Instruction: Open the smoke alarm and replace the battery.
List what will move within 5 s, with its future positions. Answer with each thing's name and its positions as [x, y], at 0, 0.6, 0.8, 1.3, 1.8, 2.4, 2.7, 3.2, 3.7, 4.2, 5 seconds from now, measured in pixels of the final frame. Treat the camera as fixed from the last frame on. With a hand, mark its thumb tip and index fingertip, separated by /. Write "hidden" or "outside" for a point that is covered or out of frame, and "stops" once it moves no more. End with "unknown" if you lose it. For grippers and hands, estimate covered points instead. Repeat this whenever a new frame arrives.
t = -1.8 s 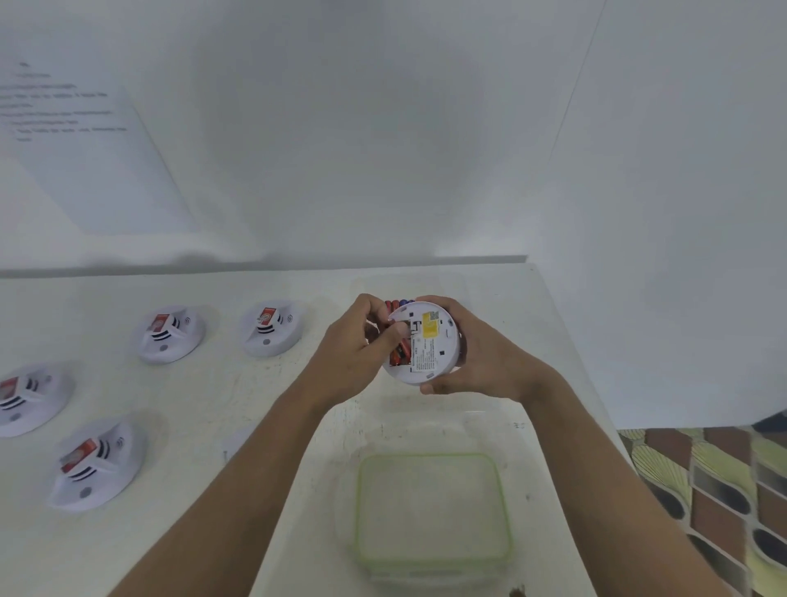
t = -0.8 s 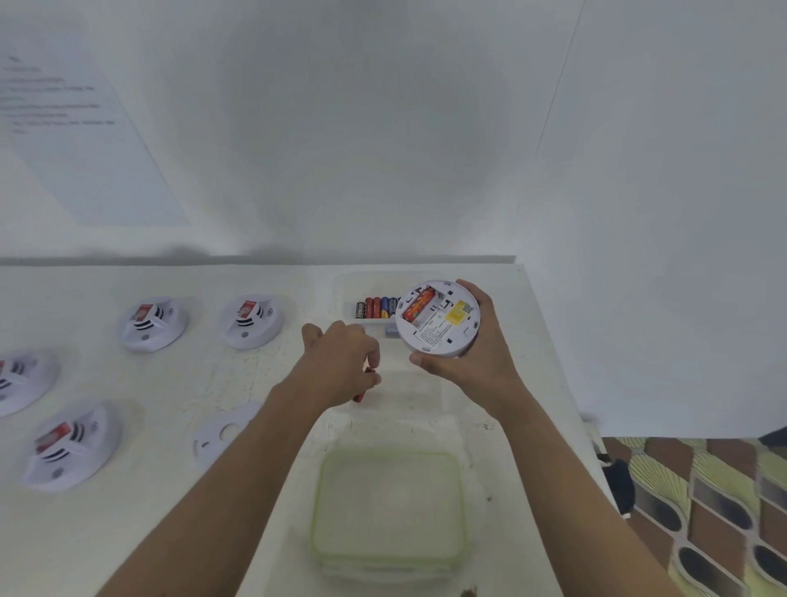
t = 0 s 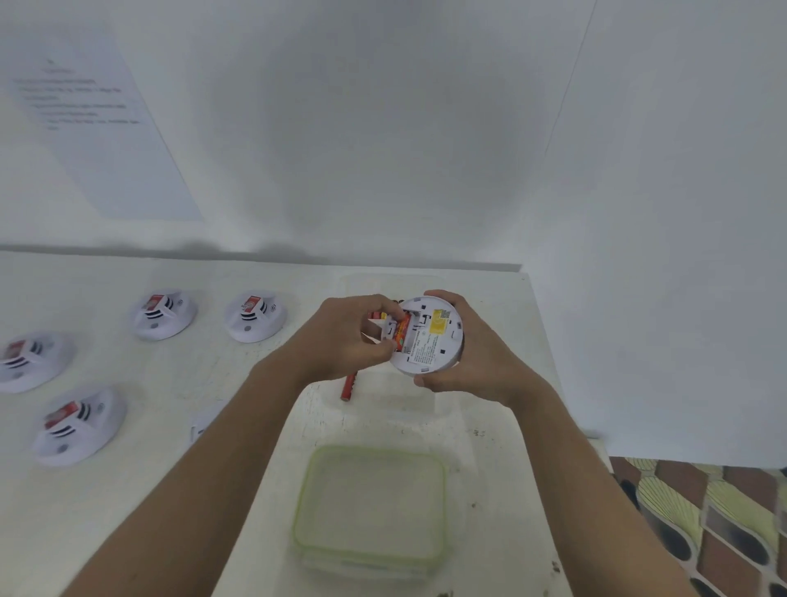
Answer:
white round smoke alarm: [425, 335] [414, 347] [407, 353] [405, 353] [418, 346] [432, 335] [434, 328] [440, 301] [448, 296] [446, 297] [437, 308]
red-orange AA battery: [401, 331] [389, 353] [385, 357] [380, 354] [377, 332] [366, 369] [361, 384] stops
blue and yellow AA battery: hidden hidden hidden hidden hidden hidden hidden hidden hidden [392, 304] [418, 289]
left hand: [394, 341]/[405, 316] [381, 368]/[398, 355] [376, 374]/[392, 361] [374, 381]/[382, 342] [352, 329]/[362, 319] [357, 374]/[358, 370] [371, 363]/[361, 361] [379, 297]/[381, 297] [386, 318]/[383, 306] [387, 309]/[394, 299] [412, 291]/[415, 268]
right hand: [420, 381]/[423, 300] [421, 394]/[402, 315] [416, 397]/[394, 321] [406, 405]/[399, 319] [405, 395]/[425, 315] [412, 378]/[445, 305] [413, 369]/[448, 298] [419, 337]/[453, 276] [429, 333]/[462, 271] [427, 333]/[459, 272] [420, 347]/[443, 278]

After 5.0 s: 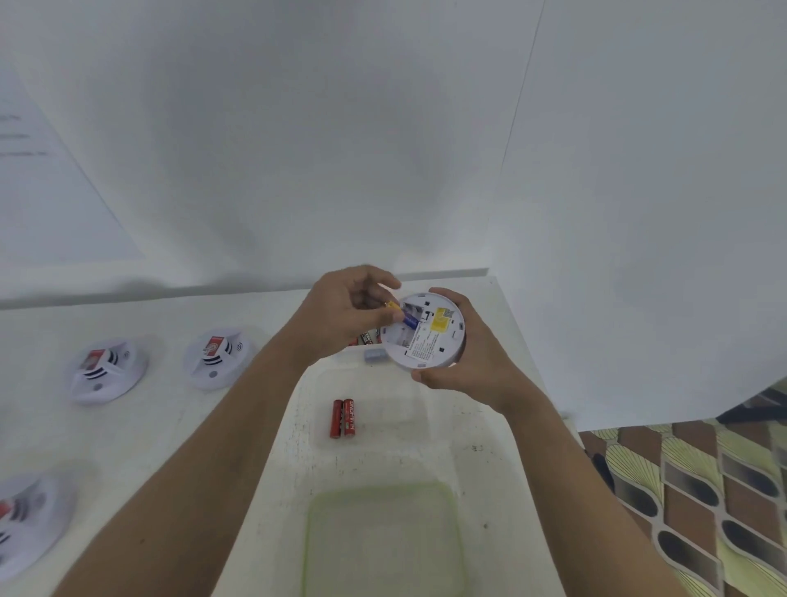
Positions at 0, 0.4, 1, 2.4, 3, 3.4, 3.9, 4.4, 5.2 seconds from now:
white round smoke alarm: [424, 331] [421, 333] [420, 336] [442, 315] [443, 320] [432, 323] [425, 337] [406, 358] [284, 402]
blue and yellow AA battery: [402, 314] [405, 330] [405, 333] [430, 312] [432, 314] [419, 319] [409, 332] [391, 353] [266, 400]
black and red AA battery: hidden hidden hidden hidden [376, 303] [398, 308] [398, 331] [380, 356] [251, 404]
left hand: [397, 317]/[396, 293] [408, 308]/[409, 304] [402, 322]/[410, 323] [376, 335]/[376, 330] [378, 302]/[394, 294] [398, 308]/[404, 300] [389, 335]/[400, 315] [377, 372]/[391, 346] [244, 423]/[265, 397]
right hand: [413, 375]/[425, 298] [416, 379]/[421, 300] [417, 381]/[419, 303] [429, 356]/[449, 289] [428, 360]/[452, 293] [420, 366]/[439, 294] [415, 382]/[427, 308] [404, 406]/[404, 325] [282, 468]/[285, 362]

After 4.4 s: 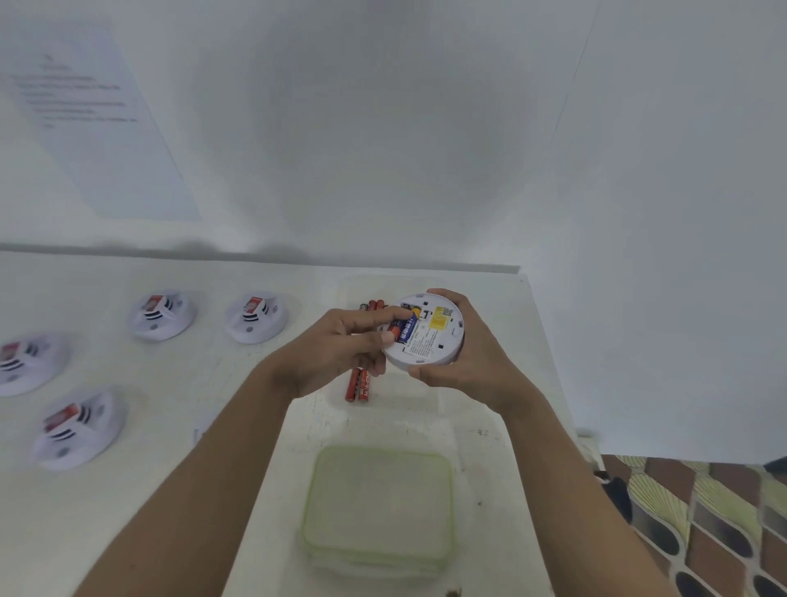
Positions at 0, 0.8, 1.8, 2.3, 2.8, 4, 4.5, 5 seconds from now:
white round smoke alarm: [423, 331] [307, 353] [249, 404] [233, 418] [208, 416] [198, 389] [185, 392] [178, 389]
white mounting plate: hidden [201, 437] [189, 442] [149, 400] [164, 422] [176, 379] hidden hidden
blue and yellow AA battery: [409, 325] [293, 349] [237, 396] [214, 419] hidden hidden hidden hidden
black and red AA battery: [398, 325] [279, 349] [224, 392] [201, 422] hidden hidden hidden hidden
left hand: [394, 338]/[411, 318] [271, 365]/[292, 345] [193, 461]/[198, 407] [165, 427]/[174, 351] [177, 450]/[203, 381] [184, 405]/[187, 368] [145, 370]/[171, 356] [182, 422]/[169, 355]
right hand: [415, 374]/[425, 301] [298, 410]/[313, 318] [231, 467]/[257, 371] [221, 479]/[233, 373] [219, 473]/[222, 368] [216, 361]/[226, 369] [212, 393]/[228, 361] [196, 403]/[226, 362]

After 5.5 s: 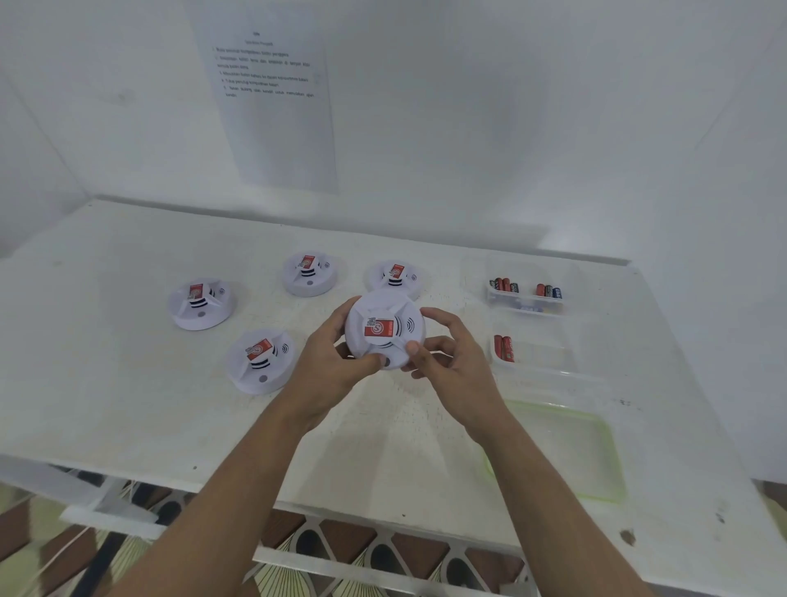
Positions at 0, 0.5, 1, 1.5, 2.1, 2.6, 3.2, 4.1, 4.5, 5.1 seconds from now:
white round smoke alarm: [385, 329] [385, 329] [390, 329] [384, 332] [379, 321] [384, 307] [393, 305] [396, 312] [392, 338] [390, 364]
left hand: [387, 357]/[377, 301] [387, 357]/[379, 300] [386, 348]/[375, 295] [377, 353]/[363, 304] [374, 339]/[355, 294] [376, 325]/[359, 275] [386, 323]/[369, 274] [389, 330]/[373, 283] [381, 354]/[371, 312] [370, 350]/[360, 329]
right hand: [406, 340]/[419, 310] [408, 341]/[419, 310] [416, 337]/[423, 310] [410, 338]/[414, 313] [407, 323]/[407, 301] [409, 317]/[414, 290] [416, 317]/[422, 288] [413, 321]/[422, 292] [405, 349]/[415, 320] [395, 364]/[410, 340]

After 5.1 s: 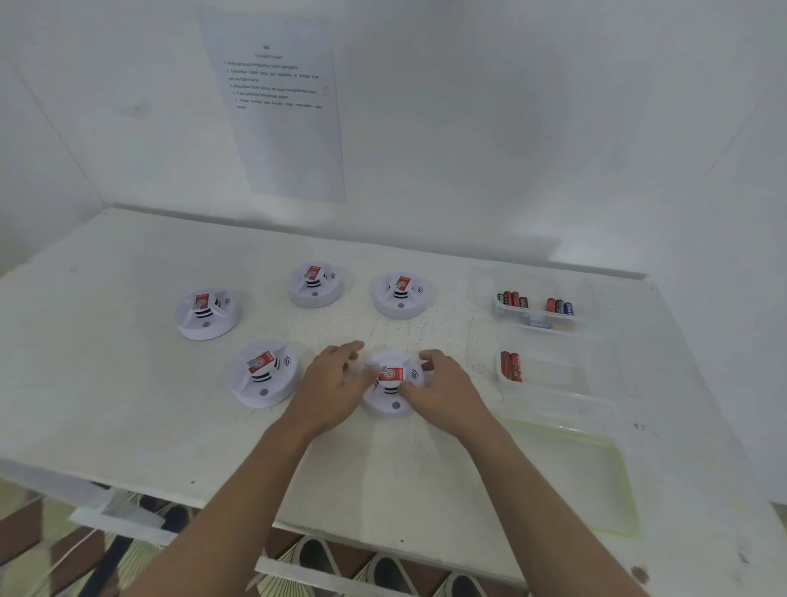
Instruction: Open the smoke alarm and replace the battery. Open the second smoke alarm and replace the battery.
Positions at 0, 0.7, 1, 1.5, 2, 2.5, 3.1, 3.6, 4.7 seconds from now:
white round smoke alarm: [401, 294] [397, 280] [395, 282] [411, 283] [399, 312] [366, 358] [434, 424] [610, 462] [644, 440]
white mounting plate: hidden hidden hidden hidden [408, 317] [399, 348] [443, 389] [516, 406] [415, 422]
left hand: [373, 365]/[363, 343] [365, 334]/[357, 320] [365, 335]/[357, 322] [367, 334]/[357, 313] [367, 313]/[380, 318] [365, 337]/[367, 322] [436, 432]/[441, 365] [514, 449]/[521, 386] [439, 465]/[411, 409]
right hand: [397, 381]/[414, 356] [401, 305]/[406, 275] [397, 319]/[401, 274] [396, 318]/[423, 276] [395, 350]/[425, 296] [384, 403]/[393, 321] [442, 455]/[436, 363] [539, 478]/[519, 381] [542, 453]/[548, 365]

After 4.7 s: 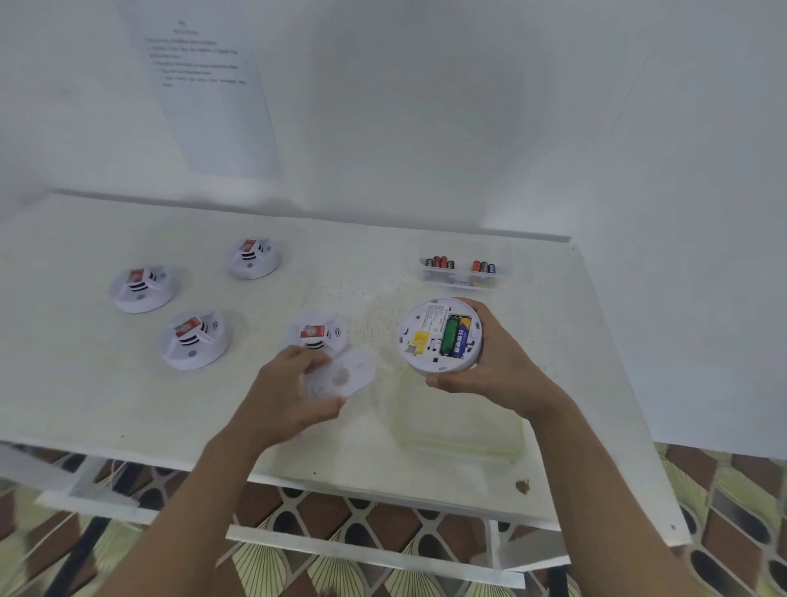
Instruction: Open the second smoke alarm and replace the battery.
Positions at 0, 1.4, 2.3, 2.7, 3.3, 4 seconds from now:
white round smoke alarm: [440, 335] [446, 320] [514, 343] [528, 336] [549, 344] [536, 307]
white mounting plate: [341, 375] [333, 390] stops
green AA battery: [449, 335] [447, 308] [506, 336] [516, 332] [534, 342] [505, 278]
blue and yellow AA battery: [461, 337] [447, 298] [493, 333] [504, 331] [510, 313] [517, 294]
left hand: [344, 403]/[330, 360] [429, 328]/[407, 329] [495, 321]/[489, 298] [502, 319]/[523, 314] [523, 309]/[536, 319] [490, 270]/[492, 259]
right hand: [430, 383]/[441, 309] [484, 309]/[480, 307] [532, 287]/[525, 312] [535, 393]/[525, 301] [547, 393]/[545, 304] [520, 351]/[551, 278]

